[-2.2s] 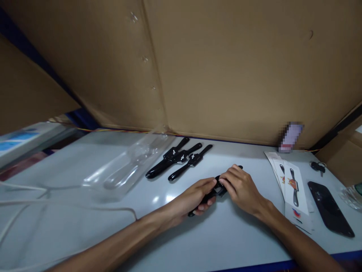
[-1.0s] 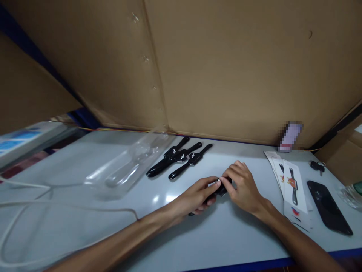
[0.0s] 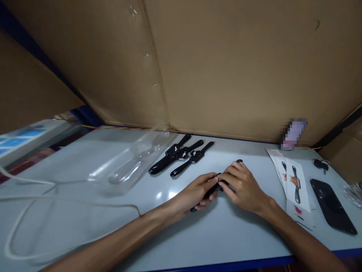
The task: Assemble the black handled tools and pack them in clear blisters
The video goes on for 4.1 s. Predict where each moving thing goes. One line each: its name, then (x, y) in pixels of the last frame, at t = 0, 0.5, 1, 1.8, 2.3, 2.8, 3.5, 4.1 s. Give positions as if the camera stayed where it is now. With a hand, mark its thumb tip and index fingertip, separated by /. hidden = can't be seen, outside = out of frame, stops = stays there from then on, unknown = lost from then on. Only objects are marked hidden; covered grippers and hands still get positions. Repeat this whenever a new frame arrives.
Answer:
left hand: (223, 176)/(221, 185) (221, 187)/(221, 186) (222, 187)/(219, 187) (221, 185)/(223, 186) (221, 185)/(220, 187) (223, 184)/(224, 186) (223, 187)/(222, 187) (222, 182)/(226, 181)
right hand: (220, 180)/(216, 183) (222, 177)/(219, 184) (222, 176)/(218, 183) (222, 176)/(219, 181) (222, 179)/(223, 185) (223, 179)/(220, 184) (221, 180)/(219, 187) (223, 175)/(220, 178)

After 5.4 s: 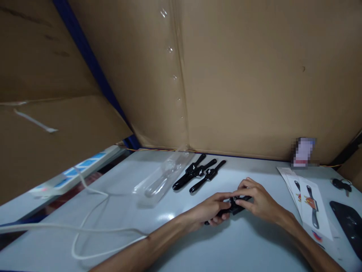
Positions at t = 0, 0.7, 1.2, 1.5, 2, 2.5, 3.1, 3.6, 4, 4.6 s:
right hand: (237, 201)/(229, 198) (236, 193)/(238, 202) (234, 194)/(236, 205) (236, 198)/(232, 196) (233, 198)/(236, 198) (234, 196)/(231, 196) (238, 194)/(234, 198) (233, 197)/(238, 196) (240, 198)/(230, 200) (238, 198)/(231, 199)

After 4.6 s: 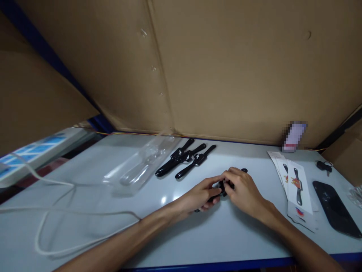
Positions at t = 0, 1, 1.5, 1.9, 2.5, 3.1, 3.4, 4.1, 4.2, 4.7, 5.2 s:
right hand: (228, 182)/(221, 183) (226, 180)/(222, 182) (225, 181)/(214, 185) (226, 181)/(216, 185) (220, 184)/(218, 186) (224, 182)/(216, 187) (225, 183)/(215, 183) (224, 184)/(217, 186) (223, 183)/(218, 188) (226, 178)/(227, 184) (226, 183)/(223, 188)

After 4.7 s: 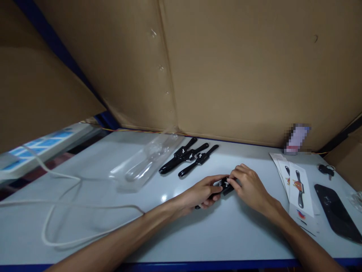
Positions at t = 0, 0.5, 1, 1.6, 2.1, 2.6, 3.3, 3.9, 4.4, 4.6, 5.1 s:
left hand: (223, 188)/(228, 178) (224, 185)/(229, 183) (227, 187)/(226, 188) (226, 186)/(224, 187) (227, 187)/(226, 188) (226, 188)/(222, 189) (225, 188)/(225, 188) (225, 188)/(224, 188) (224, 186)/(224, 188) stops
right hand: (228, 178)/(229, 184) (227, 183)/(224, 187) (227, 181)/(225, 187) (226, 180)/(224, 185) (226, 179)/(225, 185) (232, 184)/(223, 189) (228, 182)/(218, 185) (227, 182)/(223, 184) stops

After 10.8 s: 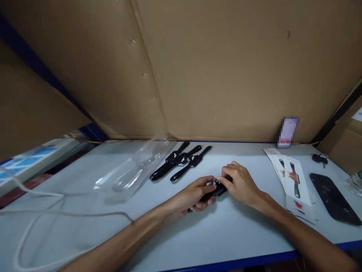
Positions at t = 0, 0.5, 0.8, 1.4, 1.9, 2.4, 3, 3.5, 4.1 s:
black two-handled spokeshave tool: (219, 188) (217, 188) (218, 191) (218, 191) (218, 190) (219, 190) (219, 179) (219, 182) (218, 183)
left hand: (219, 185)/(220, 185) (220, 184)/(217, 186) (220, 186)/(220, 186) (220, 187)/(220, 186) (220, 186)/(220, 187) (220, 187)/(223, 186) (219, 179)/(222, 172) (222, 180)/(224, 176) (221, 182)/(223, 177)
right hand: (218, 177)/(224, 184) (218, 179)/(222, 190) (217, 180)/(217, 188) (217, 179)/(221, 189) (217, 178)/(222, 189) (217, 178)/(220, 187) (233, 158)/(229, 160) (220, 180)/(217, 174) (218, 179)/(217, 176)

